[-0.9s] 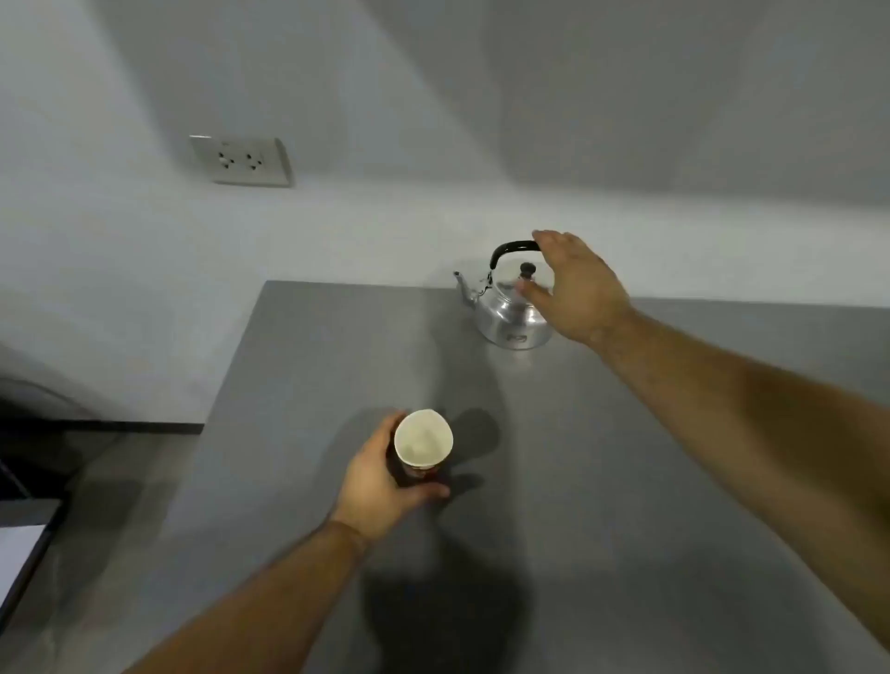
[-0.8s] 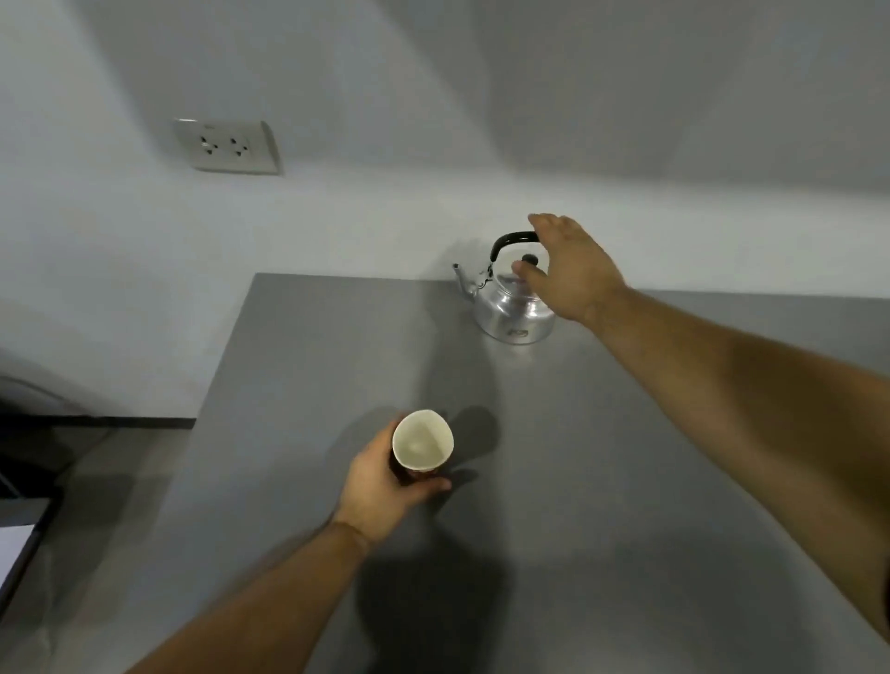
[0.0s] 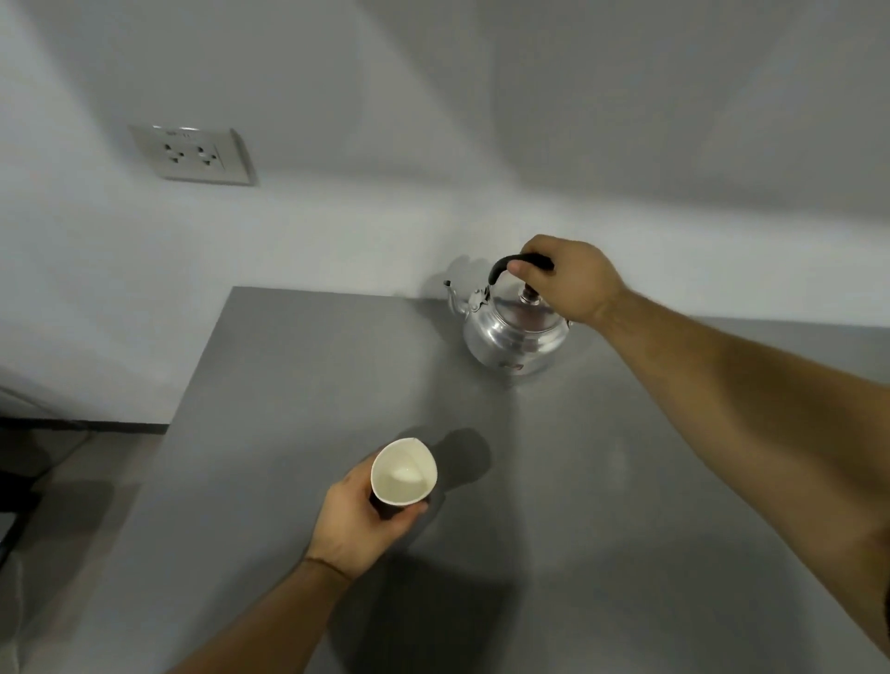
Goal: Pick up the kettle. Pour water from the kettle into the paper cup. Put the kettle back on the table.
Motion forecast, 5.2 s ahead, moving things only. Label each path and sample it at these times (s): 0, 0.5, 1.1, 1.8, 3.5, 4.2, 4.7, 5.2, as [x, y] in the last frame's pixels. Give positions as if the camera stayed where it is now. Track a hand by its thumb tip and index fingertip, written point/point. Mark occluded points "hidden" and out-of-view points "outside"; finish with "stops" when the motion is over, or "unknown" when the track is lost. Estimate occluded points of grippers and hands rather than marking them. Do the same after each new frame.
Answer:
silver kettle with black handle: [515, 327] [541, 417] [552, 502] [556, 483] [553, 478] [523, 470] [511, 354] [514, 327]
left hand: [428, 510]/[411, 454] [428, 512]/[408, 473] [425, 510]/[404, 469] [425, 509]/[405, 452] [425, 507]/[403, 451] [424, 507]/[404, 460] [425, 508]/[407, 467] [426, 508]/[409, 454]
right hand: [513, 260]/[519, 268] [524, 333]/[507, 323] [447, 419]/[452, 426] [425, 419]/[453, 437] [433, 420]/[464, 427] [512, 405]/[502, 410] [516, 294]/[506, 296] [515, 262]/[504, 264]

